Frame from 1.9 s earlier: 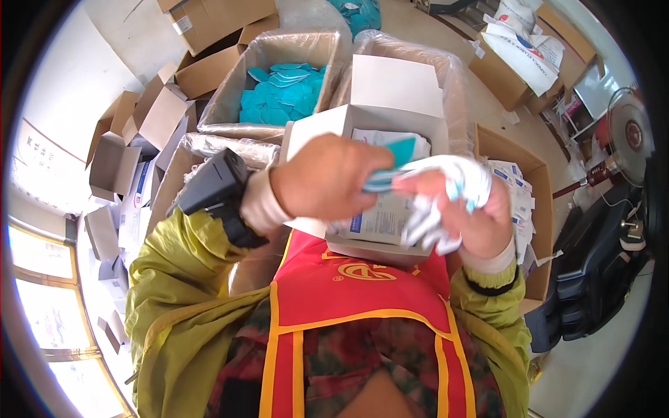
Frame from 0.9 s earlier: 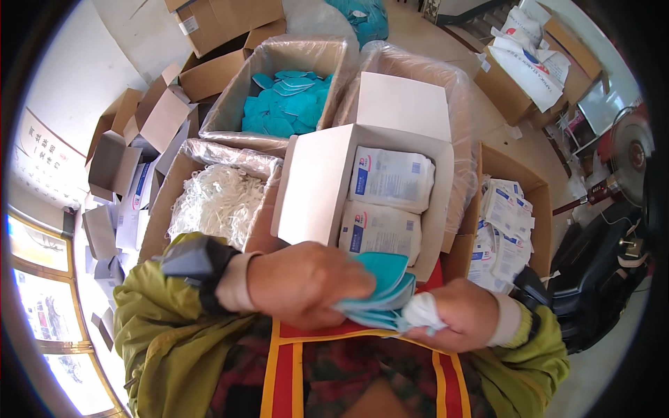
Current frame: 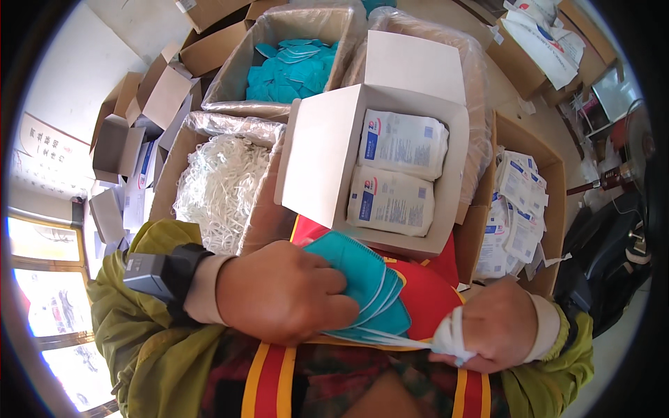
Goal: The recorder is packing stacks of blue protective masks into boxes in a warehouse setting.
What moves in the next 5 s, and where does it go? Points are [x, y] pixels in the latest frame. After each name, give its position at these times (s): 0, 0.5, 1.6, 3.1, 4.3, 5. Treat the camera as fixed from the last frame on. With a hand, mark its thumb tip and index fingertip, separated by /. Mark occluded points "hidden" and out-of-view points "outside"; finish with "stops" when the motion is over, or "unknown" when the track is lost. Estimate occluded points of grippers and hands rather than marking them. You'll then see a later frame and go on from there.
stack of teal masks: [361, 284] [331, 102] [411, 154] [330, 140] [367, 253] [395, 227]
bundle of white elastic straps: [450, 336] [464, 203] hidden [486, 212] [415, 243] [452, 209]
left hand: [312, 318]/[319, 306] [329, 127]/[322, 90] [370, 145]/[396, 135] [302, 165]/[311, 156] [366, 269]/[375, 239] [381, 224]/[393, 203]
right hand: [443, 350]/[446, 343] [466, 204]/[454, 190] [458, 178]/[396, 162] [485, 209]/[476, 199] [419, 240]/[399, 236] [433, 231]/[421, 210]

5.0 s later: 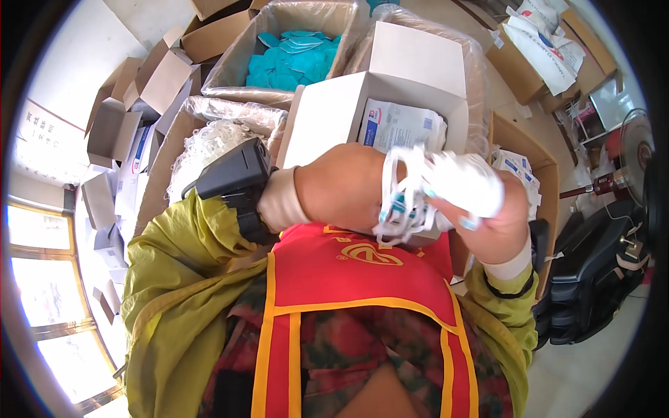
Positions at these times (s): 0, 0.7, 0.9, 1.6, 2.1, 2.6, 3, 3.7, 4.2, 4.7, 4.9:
stack of teal masks: [395, 209] [266, 113] [333, 70] [380, 123] [374, 255] [291, 80] [283, 50] hidden hidden hidden hidden
bundle of white elastic straps: [455, 186] [525, 216] [468, 177] [450, 199] [419, 291] [470, 225] [421, 173] [317, 161] [210, 137] hidden hidden
left hand: [382, 205]/[395, 185] [247, 133]/[253, 122] [311, 102]/[316, 91] [361, 139]/[370, 120] [346, 275]/[350, 268] [294, 72]/[288, 57] [341, 86]/[333, 72] [296, 153]/[305, 130] [207, 146]/[202, 118] [360, 154]/[361, 141] [374, 163]/[371, 162]
right hand: [436, 208]/[425, 186] [510, 229]/[502, 225] [469, 185]/[460, 164] [443, 205]/[430, 170] [420, 305]/[416, 292] [467, 231]/[464, 226] [415, 176]/[408, 166] [327, 212]/[320, 164] [383, 152]/[382, 148] [383, 167]/[386, 162] [381, 170]/[392, 164]

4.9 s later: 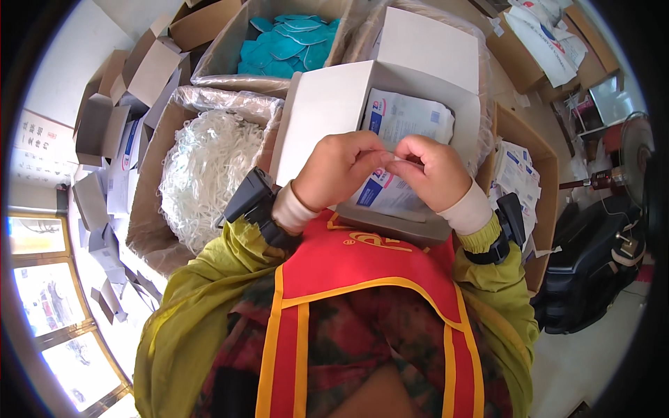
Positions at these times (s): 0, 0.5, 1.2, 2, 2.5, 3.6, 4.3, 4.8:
white printed mask packet: [392, 190] [418, 187] [401, 240] [452, 169] [415, 156] [420, 276] [417, 261] [479, 207]
teal folded mask: hidden [377, 183] [325, 122] [269, 63] [313, 153] [342, 183] [323, 235] [236, 185]
white printed mask packet: [410, 118] [410, 118] [410, 118] [410, 118] [388, 122] [431, 183] [393, 203] [454, 141]
teal folded mask: hidden hidden hidden hidden hidden [399, 199] [332, 113] [288, 64]
left hand: [383, 161]/[378, 159] [357, 109]/[351, 126] [369, 219]/[406, 204] [226, 97]/[227, 88] [267, 115]/[275, 111] [370, 107]/[366, 121] [387, 190]/[396, 175] [243, 100]/[243, 89]
right hand: [390, 168]/[401, 162] [401, 207]/[403, 204] [422, 182]/[429, 182] [485, 120]/[483, 124] [401, 122]/[400, 99] [427, 221]/[428, 223] [418, 178]/[418, 181] [495, 125]/[498, 131]

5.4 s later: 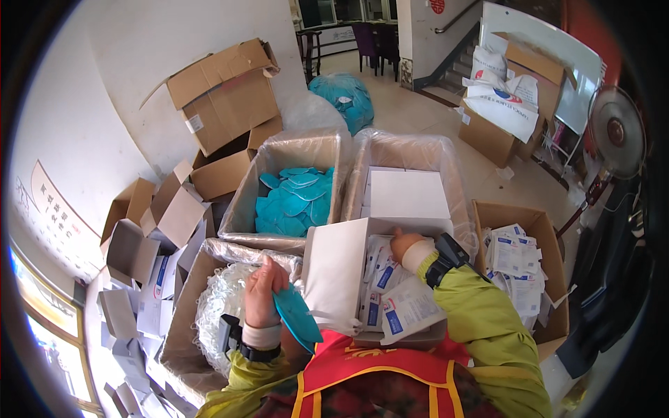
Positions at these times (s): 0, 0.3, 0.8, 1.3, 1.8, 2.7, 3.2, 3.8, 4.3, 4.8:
white printed mask packet: [411, 309] [412, 315] [429, 337] [392, 365] [416, 348] stops
teal folded mask: [297, 316] [318, 318] [365, 330] [324, 298] [345, 339] [348, 340] [343, 351] [326, 339] [280, 319] [278, 309]
teal folded mask: [299, 313] [321, 315] [368, 328] [326, 296] [350, 336] [350, 338] [344, 350] [328, 337] [281, 317] [279, 307]
white printed mask packet: [382, 254] [382, 261] [407, 321] [385, 353] [394, 319] [408, 317] [396, 329] [402, 310] [441, 266] [415, 277]
teal folded mask: hidden hidden hidden hidden hidden hidden hidden [367, 278] [292, 249] [280, 306]
white printed mask packet: hidden hidden [399, 256] [399, 256] [399, 256] [399, 256] [399, 256] [399, 256] [399, 256] [385, 253]
left hand: [264, 257]/[276, 288] [331, 265]/[323, 268] [391, 284]/[388, 285] [324, 250]/[320, 257] [380, 285]/[374, 294] [382, 307]/[389, 293] [380, 320]/[386, 305] [343, 290]/[342, 284] [246, 257]/[247, 251] [222, 251]/[243, 278]
right hand: [395, 247]/[400, 241] [396, 261]/[395, 252] [410, 290]/[413, 285] [423, 347]/[426, 346] [409, 298]/[412, 300] [420, 292]/[425, 293] [403, 306]/[401, 304] [427, 279]/[427, 277] [454, 229]/[448, 223] [397, 251]/[395, 235]

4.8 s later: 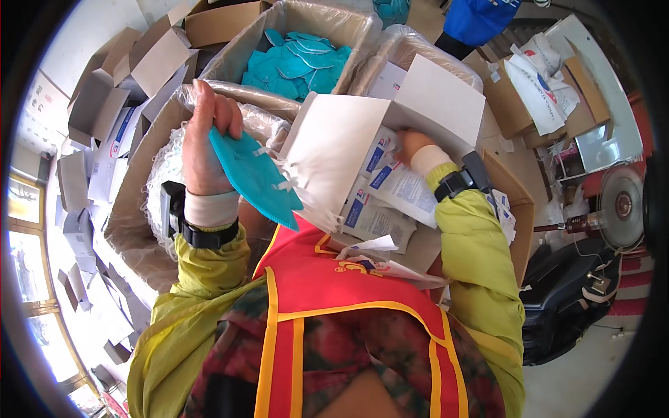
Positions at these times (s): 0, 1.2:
teal folded mask: [254, 180] [348, 230]
teal folded mask: [256, 178] [351, 228]
white printed mask packet: [406, 190] [417, 257]
teal folded mask: [257, 176] [355, 226]
white printed mask packet: [383, 152] [403, 226]
left hand: [199, 85]/[217, 128] [387, 183]/[388, 179]
right hand: [398, 155]/[400, 138] [405, 195]/[409, 190]

